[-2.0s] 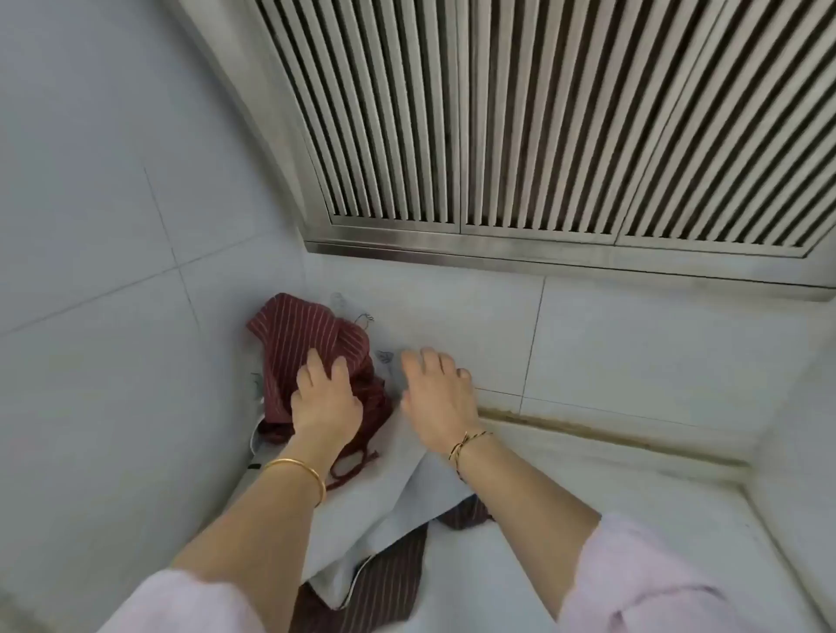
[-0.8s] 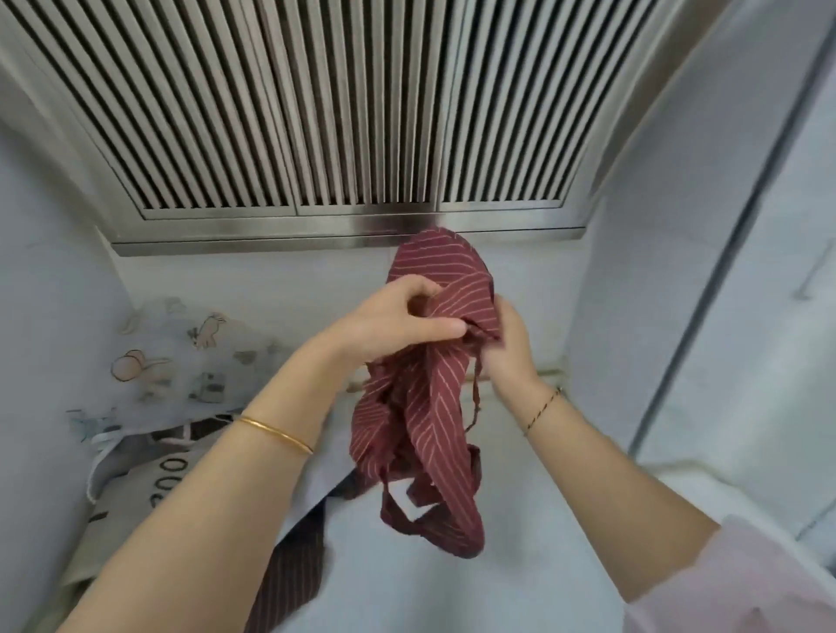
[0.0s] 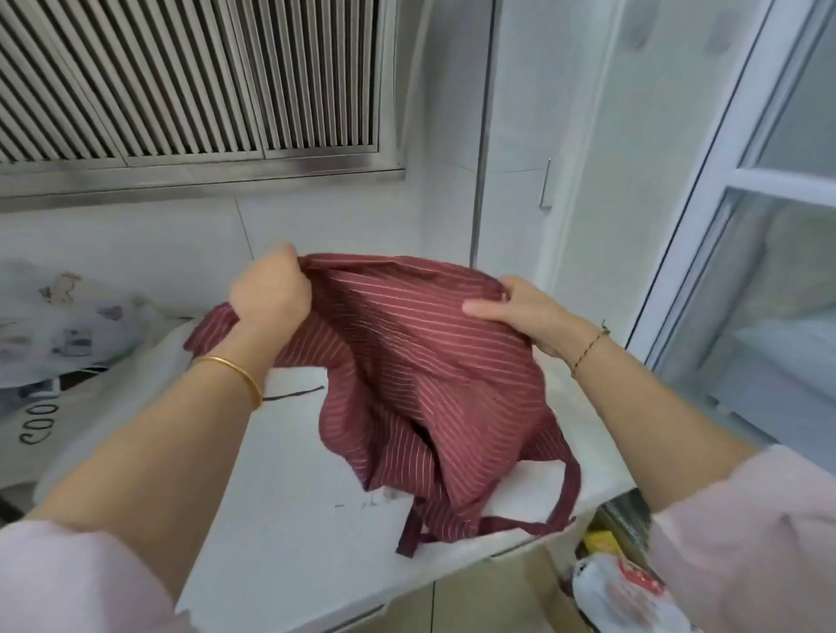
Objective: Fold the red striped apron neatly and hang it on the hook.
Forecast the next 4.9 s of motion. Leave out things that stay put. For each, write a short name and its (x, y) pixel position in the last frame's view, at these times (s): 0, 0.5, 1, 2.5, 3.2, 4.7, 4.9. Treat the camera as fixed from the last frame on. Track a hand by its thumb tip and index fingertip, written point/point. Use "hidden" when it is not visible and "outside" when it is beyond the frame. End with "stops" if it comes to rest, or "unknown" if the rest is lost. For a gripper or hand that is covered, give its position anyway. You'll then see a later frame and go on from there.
red striped apron: (425, 378) (358, 449) (357, 485) outside outside (353, 455) (344, 454)
left hand: (282, 275)/(285, 263) (272, 378)/(270, 361) (427, 450)/(395, 420) outside (469, 584)/(470, 583) (315, 403)/(308, 389) (316, 407)/(299, 392)
right hand: (462, 307)/(464, 303) (464, 365)/(461, 345) (437, 442)/(431, 419) outside (684, 574)/(654, 570) (379, 379)/(376, 368) (355, 407)/(358, 382)

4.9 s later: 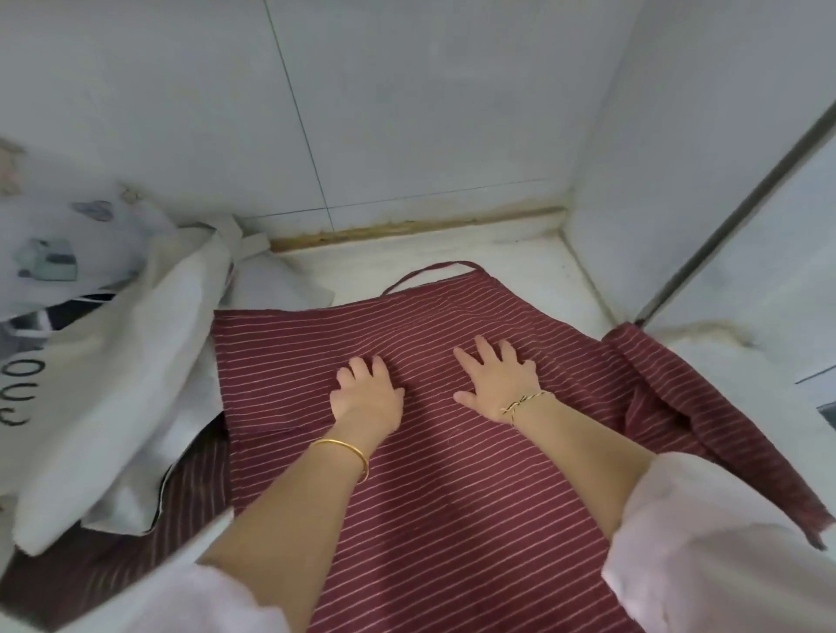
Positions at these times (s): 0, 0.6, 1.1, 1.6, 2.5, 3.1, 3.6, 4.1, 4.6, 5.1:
red striped apron: (438, 457) (439, 426) (451, 400) (476, 430) (499, 493) (509, 484) (538, 454) (541, 572) (475, 491) (476, 479)
left hand: (399, 382)/(374, 351) (389, 365)/(383, 326) (537, 441)/(540, 369) (597, 462)/(595, 406) outside/(584, 628) (540, 523)/(541, 527) (445, 531)/(446, 474) outside/(376, 544) (427, 397)/(422, 355) (457, 396)/(452, 348)
right hand: (456, 388)/(458, 344) (469, 381)/(468, 343) (621, 435)/(607, 401) (665, 439)/(648, 408) (625, 580)/(611, 574) (651, 617)/(570, 553) (633, 478)/(599, 484) (632, 528)/(648, 540) (505, 422)/(537, 436) (544, 274)/(545, 264)

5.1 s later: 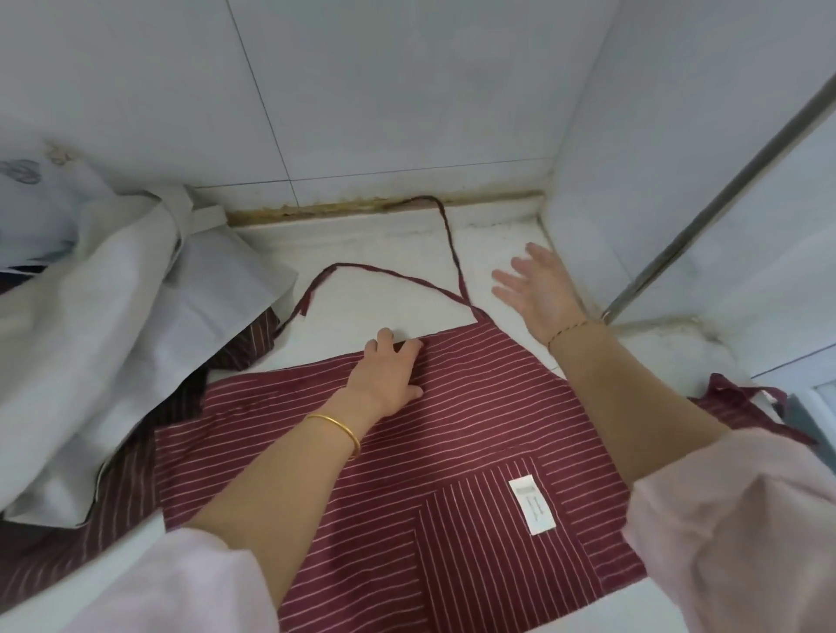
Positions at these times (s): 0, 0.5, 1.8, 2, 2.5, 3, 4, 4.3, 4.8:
red striped apron: (438, 470) (412, 479) (449, 459) (429, 451) (464, 458) (499, 477) (509, 440) (521, 445) (532, 446)
left hand: (423, 385)/(420, 335) (379, 374)/(362, 367) (437, 367)/(431, 331) (535, 393)/(536, 370) (735, 456)/(718, 430) (739, 490)/(701, 421) (764, 419)/(729, 396) (753, 421)/(761, 414) (769, 424)/(743, 408)
right hand: (516, 262)/(520, 251) (433, 348)/(440, 344) (517, 398)/(505, 365) (592, 419)/(576, 394) (796, 459)/(783, 440) (821, 394)/(812, 398) (787, 427)/(757, 443) (806, 409)/(777, 396) outside

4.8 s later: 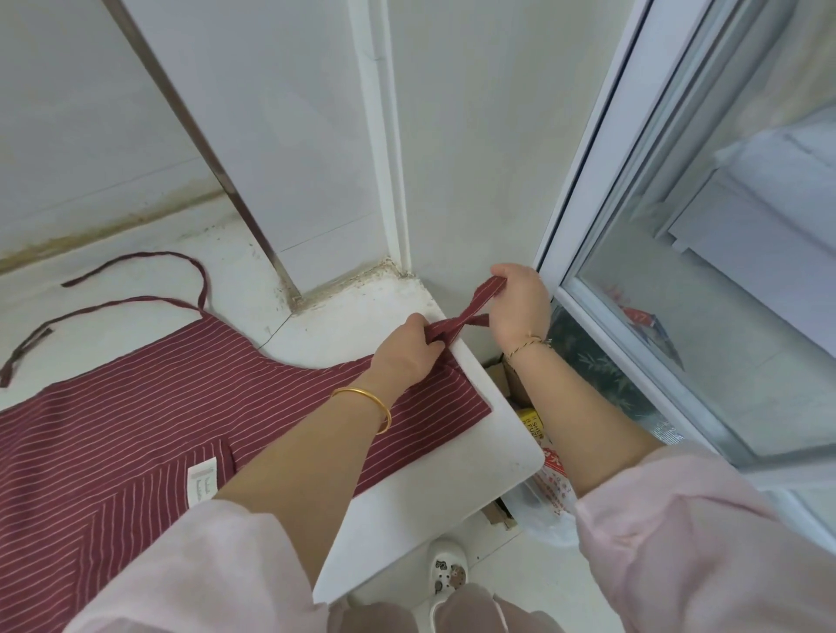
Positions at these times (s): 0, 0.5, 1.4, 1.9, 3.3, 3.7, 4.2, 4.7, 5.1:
red striped apron: (176, 437) (196, 433) (194, 422) (173, 420) (134, 467) (133, 471) (159, 484) (167, 480) (131, 501)
left hand: (440, 338)/(427, 331) (435, 335)/(424, 330) (492, 290)/(476, 270) (534, 225)/(550, 208) (307, 319)/(307, 319) (273, 380)/(278, 369) (274, 402)/(278, 400) (66, 425)/(68, 389) (26, 432)/(16, 392)
right hand: (507, 286)/(495, 266) (508, 313)/(522, 328) (564, 309)/(558, 304) (466, 309)/(467, 330) (419, 370)/(412, 355) (432, 360)/(431, 340) (323, 397)/(315, 384) (190, 368)/(188, 356) (165, 368)/(141, 336)

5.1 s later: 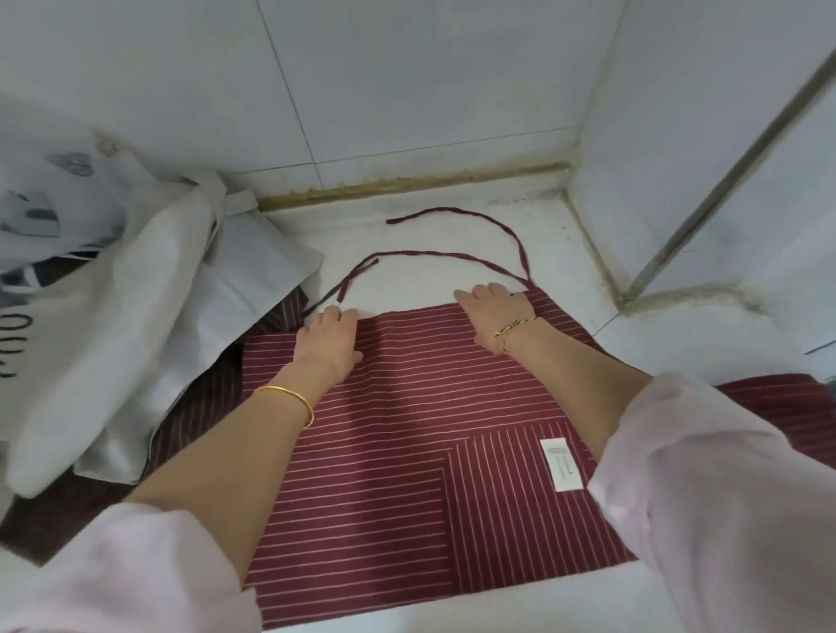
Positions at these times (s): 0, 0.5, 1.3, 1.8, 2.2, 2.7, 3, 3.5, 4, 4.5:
red striped apron: (431, 444) (435, 387) (507, 431) (513, 413) (521, 417) (523, 410) (443, 451) (454, 415) (482, 473) (490, 459)
left hand: (358, 350)/(352, 310) (336, 284)/(348, 277) (506, 450)/(510, 394) (501, 409)/(497, 368) (303, 441)/(292, 422) (306, 403)/(305, 410) (432, 376)/(431, 388) (399, 396)/(366, 376) (412, 378)/(390, 345) (438, 370)/(432, 353)
right hand: (480, 329)/(460, 291) (532, 293)/(513, 287) (584, 481)/(579, 429) (636, 536)/(632, 525) (463, 434)/(475, 377) (471, 438)/(496, 381) (387, 546)/(386, 454) (502, 404)/(497, 411) (495, 446)/(476, 418) (507, 408)/(503, 403)

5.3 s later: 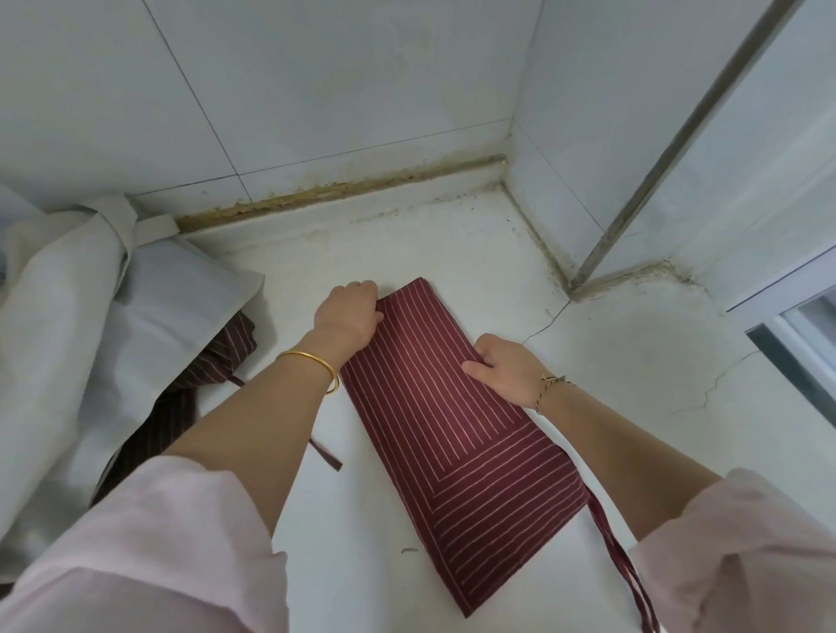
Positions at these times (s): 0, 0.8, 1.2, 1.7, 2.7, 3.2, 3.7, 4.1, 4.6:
red striped apron: (451, 437) (436, 425) (431, 422) (431, 424) (406, 385) (415, 390) (415, 382) (419, 385) (422, 386)
left hand: (378, 305)/(370, 297) (404, 350)/(394, 313) (405, 405)/(409, 390) (384, 478)/(412, 441) (376, 389)/(355, 371) (363, 373)/(355, 383) (355, 375)/(336, 352) (441, 395)/(431, 343) (413, 367)/(404, 346)
right hand: (464, 359)/(479, 364) (466, 387)/(478, 367) (477, 410)/(456, 395) (516, 404)/(466, 382) (464, 405)/(451, 393) (454, 372)/(456, 367) (457, 367)/(469, 355) (508, 335)/(508, 363) (519, 329)/(515, 304)

